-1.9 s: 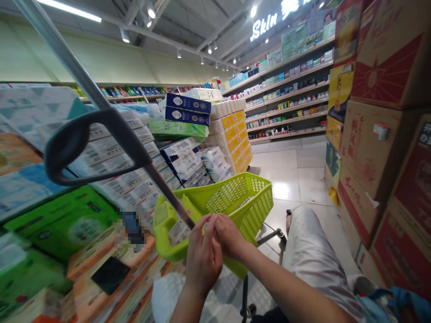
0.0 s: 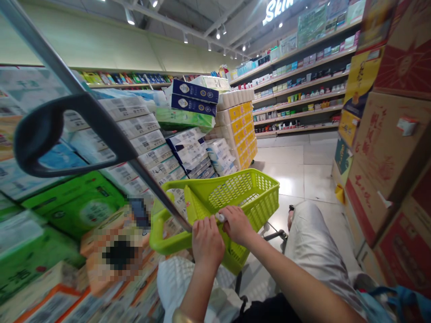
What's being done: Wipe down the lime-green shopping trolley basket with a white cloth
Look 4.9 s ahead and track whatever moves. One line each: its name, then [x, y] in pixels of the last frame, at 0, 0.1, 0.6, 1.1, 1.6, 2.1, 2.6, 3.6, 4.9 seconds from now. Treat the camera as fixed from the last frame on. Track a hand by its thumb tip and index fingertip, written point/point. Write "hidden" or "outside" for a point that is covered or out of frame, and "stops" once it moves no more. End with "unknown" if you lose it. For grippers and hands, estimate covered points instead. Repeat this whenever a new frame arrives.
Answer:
white cloth: [220, 217] [227, 214] [228, 213] [229, 213] [227, 215] [220, 220] [220, 220] [222, 218] [223, 220]

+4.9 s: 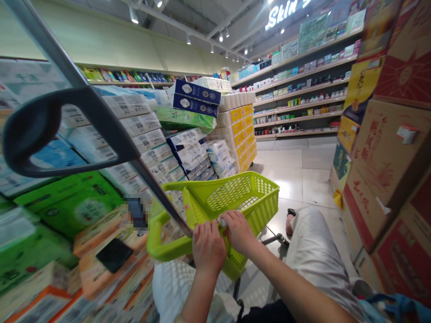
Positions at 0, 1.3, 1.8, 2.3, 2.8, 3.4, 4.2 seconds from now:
white cloth: [223, 223] [257, 206] [225, 231] [232, 227] [238, 224] [244, 219] [229, 231]
right hand: [228, 227]/[220, 221] [259, 214]/[253, 201] [233, 234]/[224, 230] [225, 239]/[217, 230] [244, 228]/[236, 219] [248, 224]/[241, 217] [236, 235]/[228, 225]

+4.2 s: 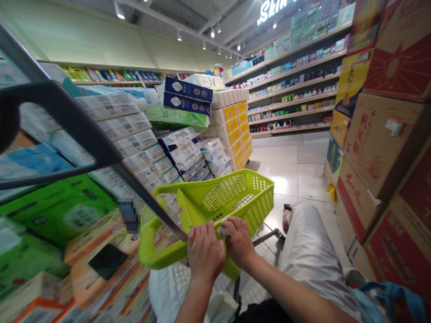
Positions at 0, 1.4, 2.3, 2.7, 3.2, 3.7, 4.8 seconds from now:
lime-green shopping trolley: [220, 210] [219, 211] [214, 211] [213, 212] [213, 212] [211, 210] [210, 204]
white cloth: [225, 231] [234, 213] [239, 213] [236, 214] [226, 218] [228, 213] [224, 208]
left hand: [214, 238]/[212, 222] [208, 240]/[208, 224] [222, 237]/[222, 218] [221, 237]/[221, 218] [220, 235]/[221, 217] [219, 233]/[219, 215] [220, 223]/[219, 207]
right hand: [232, 234]/[224, 224] [238, 216]/[231, 212] [243, 215]/[236, 210] [240, 216]/[233, 212] [228, 217]/[224, 216] [232, 215]/[226, 212] [227, 207]/[224, 208]

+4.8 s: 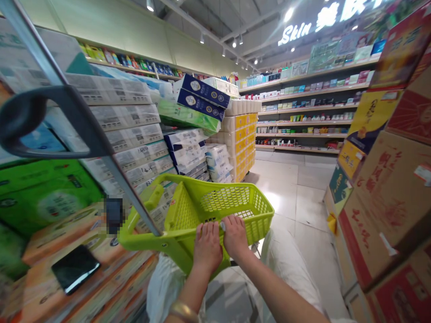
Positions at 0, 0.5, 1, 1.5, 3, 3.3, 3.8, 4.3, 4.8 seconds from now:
lime-green shopping trolley: [209, 218] [209, 220] [211, 225] [211, 226] [212, 222] [215, 223] [217, 224] [215, 225] [213, 225]
white cloth: [223, 225] [237, 225] [238, 227] [247, 225] [263, 223] [264, 227] [267, 229] [269, 229] [263, 230]
left hand: [216, 242]/[218, 224] [218, 243]/[219, 226] [219, 245]/[221, 229] [219, 245]/[221, 230] [236, 243]/[236, 221] [243, 245]/[244, 225] [243, 247]/[246, 228] [243, 251]/[245, 228] [241, 251]/[242, 228]
right hand: [227, 225]/[222, 225] [240, 227]/[233, 222] [240, 230]/[233, 224] [249, 228]/[242, 222] [267, 226]/[261, 220] [265, 229]/[259, 223] [271, 233]/[264, 225] [271, 233]/[263, 225] [264, 234]/[258, 226]

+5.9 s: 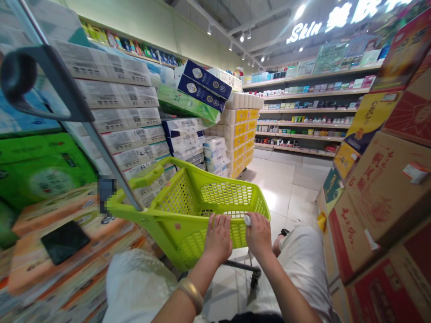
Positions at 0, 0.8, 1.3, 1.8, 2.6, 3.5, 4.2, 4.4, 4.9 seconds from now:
lime-green shopping trolley: [202, 212] [201, 212] [202, 213] [202, 214] [201, 214] [201, 215] [203, 216] [206, 214] [212, 212]
white cloth: [247, 220] [233, 223] [236, 224] [248, 224] [239, 227] [239, 226] [253, 233] [254, 235] [257, 240]
left hand: [228, 238]/[231, 217] [229, 237]/[232, 219] [228, 237]/[231, 220] [227, 240]/[230, 221] [225, 243]/[229, 222] [224, 243]/[228, 223] [222, 246]/[229, 226] [221, 245]/[229, 227] [225, 246]/[232, 228]
right hand: [251, 224]/[244, 216] [237, 225]/[231, 218] [240, 230]/[235, 220] [247, 230]/[245, 220] [239, 225]/[235, 222] [240, 225]/[237, 223] [253, 232]/[249, 230] [254, 235]/[249, 232] [258, 239]/[252, 235]

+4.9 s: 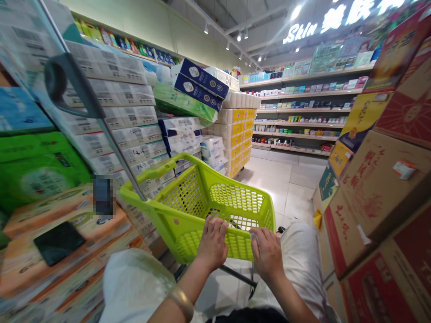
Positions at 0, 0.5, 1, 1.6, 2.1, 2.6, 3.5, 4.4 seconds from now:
lime-green shopping trolley: [209, 211] [211, 209] [215, 205] [224, 200] [227, 197] [229, 196] [224, 197] [221, 196]
white cloth: [255, 238] [253, 238] [253, 237] [248, 234] [247, 227] [235, 232] [226, 238] [244, 224]
left hand: [223, 244]/[230, 226] [220, 241]/[228, 224] [222, 238]/[229, 221] [214, 227]/[216, 205] [222, 241]/[224, 225] [221, 239]/[223, 226] [222, 244]/[224, 230] [220, 243]/[223, 230]
right hand: [255, 236]/[249, 233] [252, 236]/[247, 232] [252, 237]/[248, 231] [248, 235]/[242, 229] [247, 228]/[242, 223] [236, 232]/[232, 228] [234, 234]/[229, 232] [244, 225]/[240, 224]

